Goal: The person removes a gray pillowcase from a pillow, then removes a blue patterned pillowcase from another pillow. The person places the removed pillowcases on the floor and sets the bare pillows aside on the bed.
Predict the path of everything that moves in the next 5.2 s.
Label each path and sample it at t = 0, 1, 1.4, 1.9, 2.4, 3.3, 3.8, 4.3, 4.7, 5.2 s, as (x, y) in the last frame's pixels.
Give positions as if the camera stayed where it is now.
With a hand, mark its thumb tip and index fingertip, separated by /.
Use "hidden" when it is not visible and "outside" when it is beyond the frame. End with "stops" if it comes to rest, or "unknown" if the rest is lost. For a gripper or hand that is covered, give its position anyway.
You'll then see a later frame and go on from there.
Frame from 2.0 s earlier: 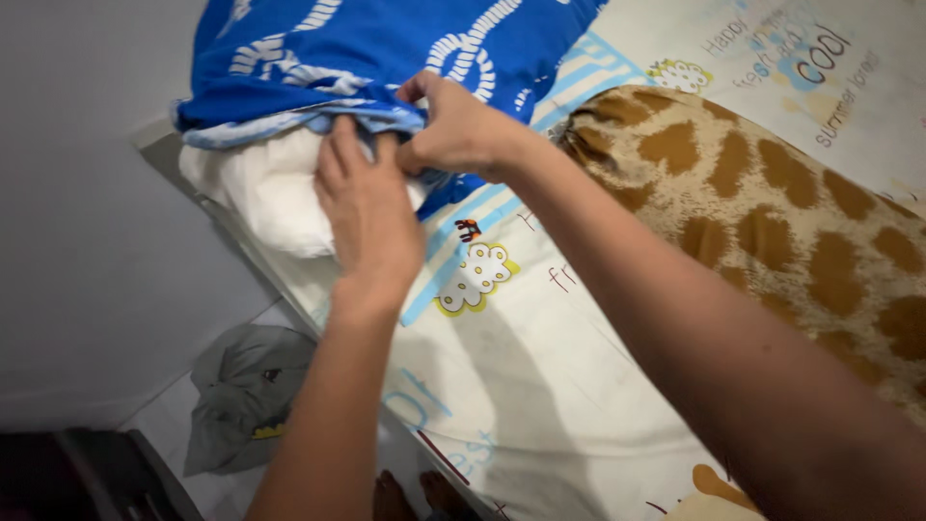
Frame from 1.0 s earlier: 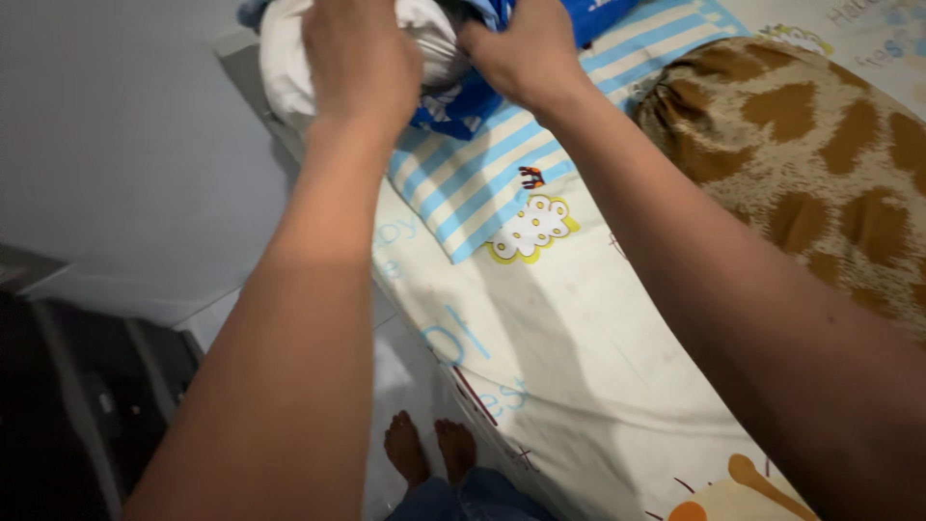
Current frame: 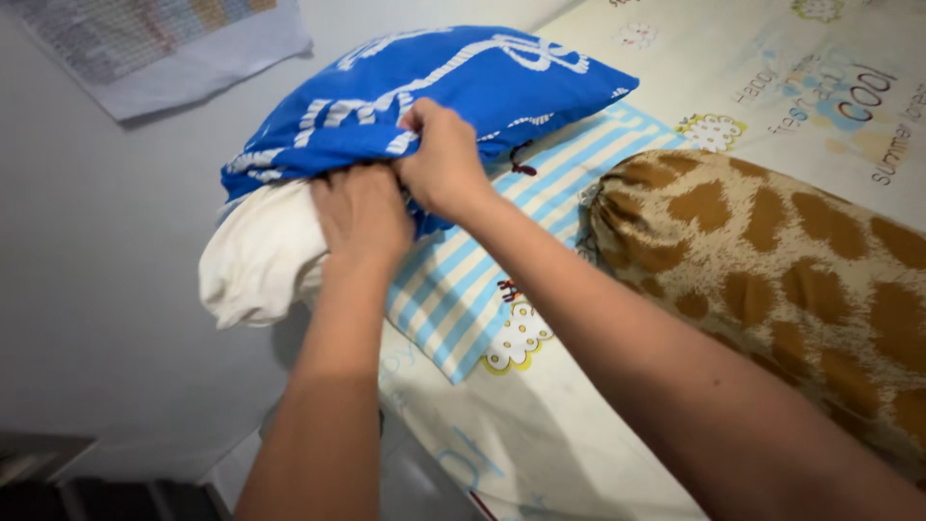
blue rope-patterned pillowcase: (427, 94) (432, 135) (417, 120) (420, 137) (379, 138) (337, 139) (337, 113) (366, 114) (333, 120) (290, 122)
white pillow: (289, 232) (389, 247) (357, 261) (375, 270) (372, 290) (349, 305) (317, 278) (334, 255) (358, 282) (360, 296)
left hand: (394, 184)/(381, 149) (436, 267)/(427, 238) (469, 220)/(439, 170) (469, 238)/(453, 195) (412, 227)/(384, 185) (297, 278)/(278, 220) (382, 172)/(385, 167) (410, 193)/(412, 205) (368, 219)/(372, 209) (263, 242)/(270, 199)
right hand: (400, 148)/(409, 130) (500, 162)/(498, 151) (458, 174)/(462, 162) (498, 156)/(499, 141) (453, 193)/(463, 146) (319, 215)/(325, 188) (323, 171)/(322, 151) (314, 223)/(347, 214) (302, 262)/(370, 227) (331, 254)/(374, 229)

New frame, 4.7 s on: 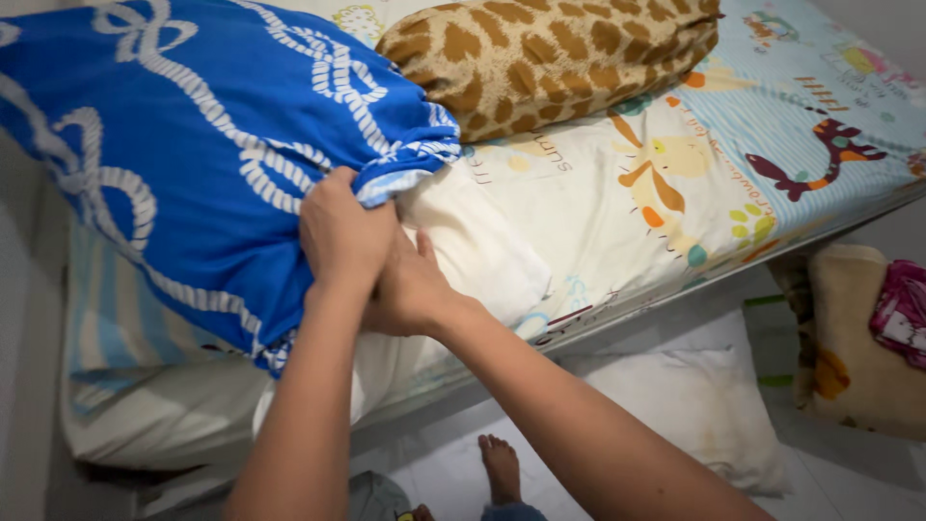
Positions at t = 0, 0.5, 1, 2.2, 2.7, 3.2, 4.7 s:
blue rope-patterned pillowcase: (217, 145) (234, 155) (244, 157) (238, 139) (286, 173) (276, 156) (210, 128)
white pillow: (420, 253) (415, 274) (421, 308) (443, 268) (435, 275) (422, 258) (421, 268)
left hand: (383, 192)/(364, 189) (332, 311)/(296, 261) (294, 219)/(255, 212) (306, 180)/(277, 179) (387, 253)/(289, 186) (275, 208)/(244, 167) (252, 208)/(233, 168)
right hand: (342, 313)/(361, 217) (336, 291)/(347, 227) (375, 259)/(357, 222) (381, 273)/(390, 184) (380, 288)/(368, 238) (413, 238)/(398, 200) (383, 233)/(347, 192)

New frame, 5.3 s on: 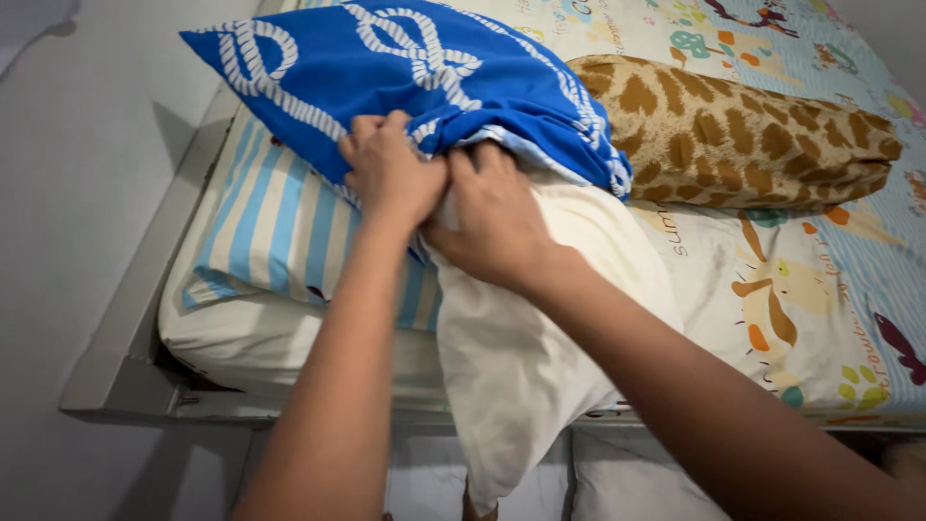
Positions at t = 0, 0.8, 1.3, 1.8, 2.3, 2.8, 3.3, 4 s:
blue rope-patterned pillowcase: (420, 87) (421, 79) (457, 69) (505, 54) (469, 49) (516, 57) (482, 70) (490, 93)
white pillow: (535, 289) (519, 282) (541, 254) (519, 283) (519, 256) (527, 216) (504, 221) (497, 295)
left hand: (440, 157)/(411, 127) (359, 87)/(364, 78) unknown
right hand: (428, 226)/(447, 149) (493, 204)/(481, 146) (477, 149)/(492, 81) (457, 123)/(468, 85) (479, 143)/(461, 102) (523, 170)/(494, 124) (441, 209)/(439, 157) (437, 105)/(423, 75)

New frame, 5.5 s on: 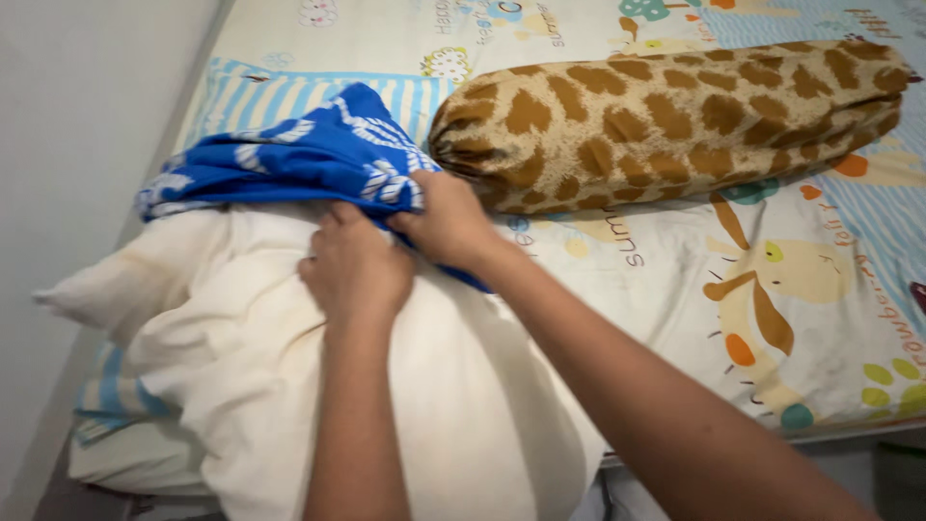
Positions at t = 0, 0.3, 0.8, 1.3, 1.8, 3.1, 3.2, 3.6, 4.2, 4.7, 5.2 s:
blue rope-patterned pillowcase: (311, 159) (293, 152) (243, 154) (314, 134) (406, 103) (372, 75) (356, 79) (321, 96) (303, 85) outside outside
white pillow: (354, 355) (355, 348) (319, 361) (357, 338) (421, 322) (292, 388) stops
left hand: (398, 242)/(339, 203) (352, 282)/(334, 224) (400, 218)/(336, 161) (425, 219)/(368, 157) (466, 221)/(408, 171) (378, 129)/(342, 112) (352, 119)/(313, 100) (275, 101)/(247, 91) (263, 70)/(261, 88) outside outside
right hand: (394, 223)/(401, 191) (383, 168)/(386, 144) (324, 154)/(334, 133) (431, 208)/(424, 169) (440, 162)/(423, 132) (369, 116)/(366, 95) (357, 121)/(353, 82) (317, 71)/(328, 97) (303, 76)/(316, 79) outside outside

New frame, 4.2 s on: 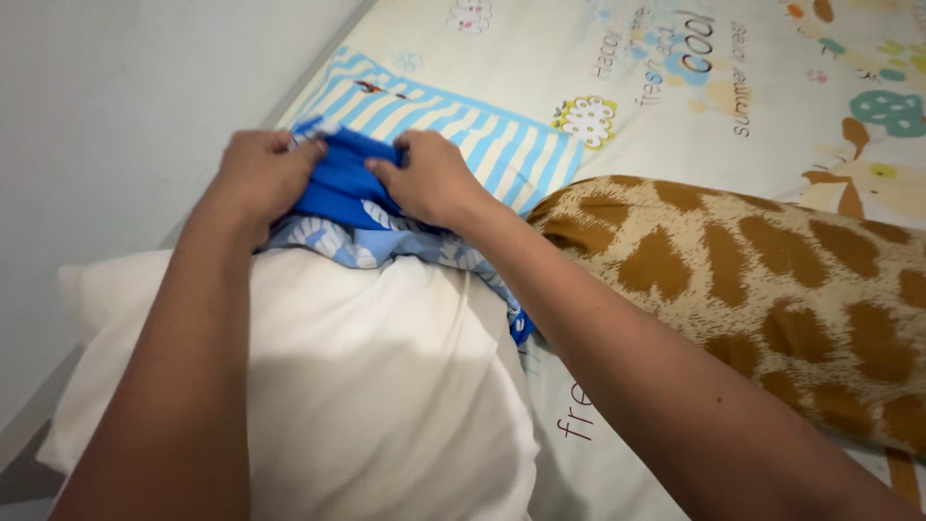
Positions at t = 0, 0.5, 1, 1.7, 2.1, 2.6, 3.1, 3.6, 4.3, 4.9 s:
blue rope-patterned pillowcase: (354, 188) (364, 39) outside (242, 264) (123, 393) outside outside outside outside outside
left hand: (325, 149)/(324, 162) outside unknown
right hand: (370, 165)/(394, 159) outside unknown

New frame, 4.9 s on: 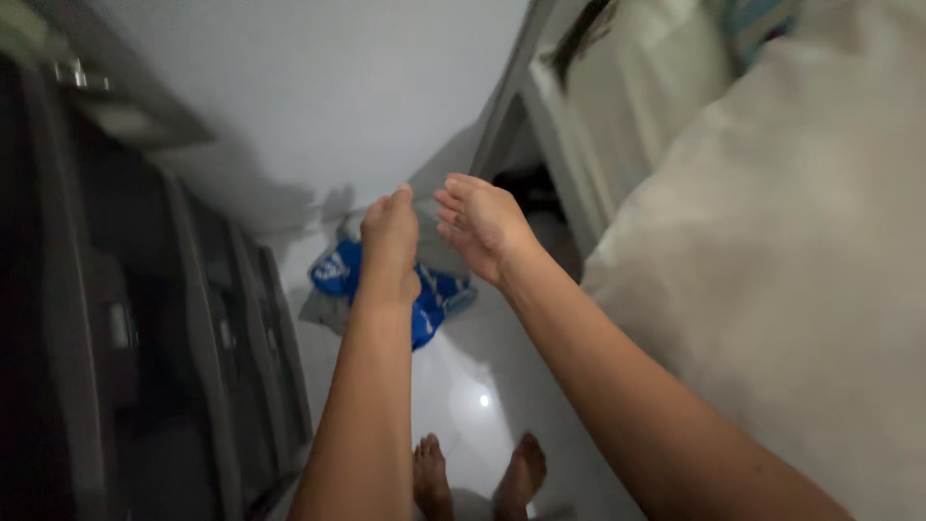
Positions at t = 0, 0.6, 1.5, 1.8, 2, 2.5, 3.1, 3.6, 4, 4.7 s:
white pillow: (789, 253) (789, 253) (742, 190) (830, 154) outside outside outside outside outside outside
left hand: (405, 188)/(399, 195) outside/(775, 10) outside outside outside unknown
right hand: (450, 184)/(445, 182) outside outside outside outside unknown

